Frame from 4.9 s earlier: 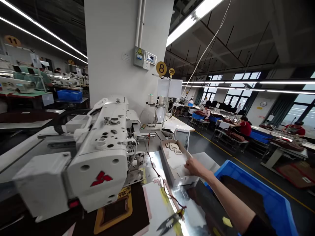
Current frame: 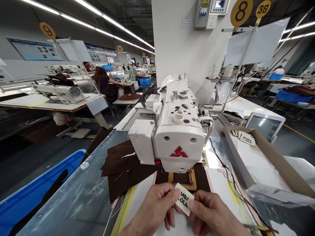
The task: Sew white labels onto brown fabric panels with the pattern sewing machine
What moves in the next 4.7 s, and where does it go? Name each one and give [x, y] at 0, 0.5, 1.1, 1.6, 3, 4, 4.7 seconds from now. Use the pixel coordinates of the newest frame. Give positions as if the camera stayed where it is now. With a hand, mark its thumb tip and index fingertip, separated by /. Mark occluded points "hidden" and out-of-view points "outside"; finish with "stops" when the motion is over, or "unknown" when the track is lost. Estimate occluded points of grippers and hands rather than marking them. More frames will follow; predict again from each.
white BIMBA Y LOLA label: [184, 199] [184, 179] [183, 178] [182, 178] [182, 176] [179, 177] [179, 176]
brown fabric panel: [182, 180] [182, 180] [182, 180] [182, 180] [183, 189] [180, 191] [179, 191]
left hand: [184, 188]/[180, 205] [167, 188]/[174, 187] [173, 193]/[178, 183] [176, 195]/[180, 181] [174, 191]/[178, 183] [177, 196]/[179, 181] [174, 195]/[180, 180]
right hand: [188, 200]/[190, 211] [187, 178]/[195, 184] [187, 178]/[192, 182] [191, 177]/[192, 177] [193, 189]/[188, 187] [184, 191]/[181, 180] [182, 195]/[180, 179]

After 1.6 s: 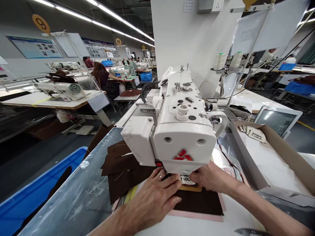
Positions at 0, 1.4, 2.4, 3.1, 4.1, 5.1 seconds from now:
white BIMBA Y LOLA label: [186, 178] [186, 177] [183, 178] [182, 177] [179, 178] [184, 178]
brown fabric panel: [191, 195] [187, 194] [184, 196] [183, 195] [180, 194] [181, 194]
left hand: [179, 198]/[183, 183] [177, 193]/[182, 184] [180, 198]/[183, 182] [177, 197]/[183, 181] [173, 186]/[181, 180] [168, 183]/[174, 177]
right hand: [196, 178]/[197, 178] [198, 191]/[192, 189] [188, 193]/[185, 181] [186, 197]/[183, 180] [183, 199]/[180, 182] [190, 193]/[185, 179]

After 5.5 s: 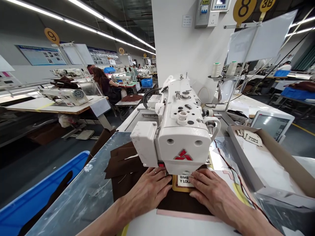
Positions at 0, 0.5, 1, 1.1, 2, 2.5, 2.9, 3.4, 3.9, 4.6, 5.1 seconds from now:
brown fabric panel: [182, 195] [182, 194] [184, 196] [184, 196] [184, 197] [185, 197] [183, 197] [182, 197] [182, 197] [181, 188] [181, 187]
left hand: [170, 185]/[174, 181] [168, 186]/[174, 181] [171, 188]/[177, 181] [172, 190]/[179, 182] [178, 195]/[185, 185] [181, 200]/[186, 186] [173, 196]/[180, 183] [170, 196]/[177, 181] [168, 196]/[177, 180] [170, 184]/[170, 183] [169, 182]/[167, 184]
right hand: [193, 191]/[188, 181] [192, 191]/[188, 181] [193, 192]/[187, 183] [191, 194]/[185, 184] [188, 198]/[183, 184] [188, 197]/[183, 185] [189, 198]/[182, 185] [189, 199]/[182, 184] [187, 198]/[182, 184] [190, 182]/[186, 181] [189, 181]/[187, 181]

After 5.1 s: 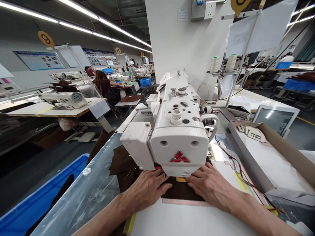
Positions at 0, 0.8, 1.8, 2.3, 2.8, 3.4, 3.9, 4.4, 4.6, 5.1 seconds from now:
white BIMBA Y LOLA label: hidden [174, 181] [179, 181] [179, 180] [177, 182] [176, 182] [179, 178] [182, 179] [183, 180] [186, 181]
brown fabric panel: [181, 188] [175, 199] [181, 199] [181, 200] [181, 200] [182, 199] [182, 192] [182, 187] [183, 187] [185, 195]
left hand: [169, 183]/[167, 186] [162, 197]/[170, 184] [175, 202]/[183, 184] [177, 201]/[183, 185] [177, 202]/[184, 187] [172, 199]/[184, 186] [171, 193]/[181, 179] [172, 189]/[180, 177] [170, 190]/[178, 176] [158, 206]/[167, 186]
right hand: [189, 182]/[187, 182] [186, 200]/[178, 189] [187, 197]/[180, 192] [188, 197]/[182, 192] [192, 193]/[183, 189] [192, 192]/[185, 192] [194, 189]/[186, 185] [195, 188]/[191, 187] [197, 189]/[195, 189] [218, 201]/[209, 195]

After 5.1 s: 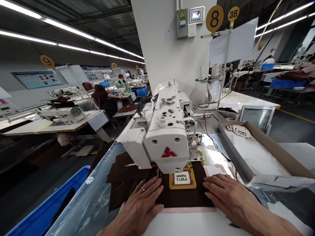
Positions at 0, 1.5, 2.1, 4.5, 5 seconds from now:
left hand: [158, 204]/[165, 185] [130, 212]/[134, 219] [115, 219]/[115, 230] [162, 181]/[162, 177] [164, 181]/[163, 187]
right hand: [209, 192]/[202, 188] [169, 217]/[172, 213] [163, 209]/[163, 209] [217, 210]/[210, 194] [211, 201]/[210, 208]

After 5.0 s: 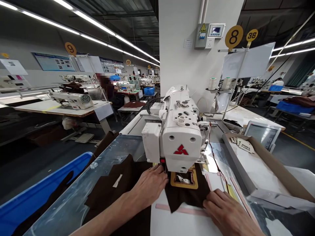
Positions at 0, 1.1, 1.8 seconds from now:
left hand: [166, 178]/[164, 185] [163, 180]/[162, 186] [164, 196]/[171, 195]
right hand: [210, 205]/[208, 211] [229, 205]/[208, 192] [208, 203]/[198, 200]

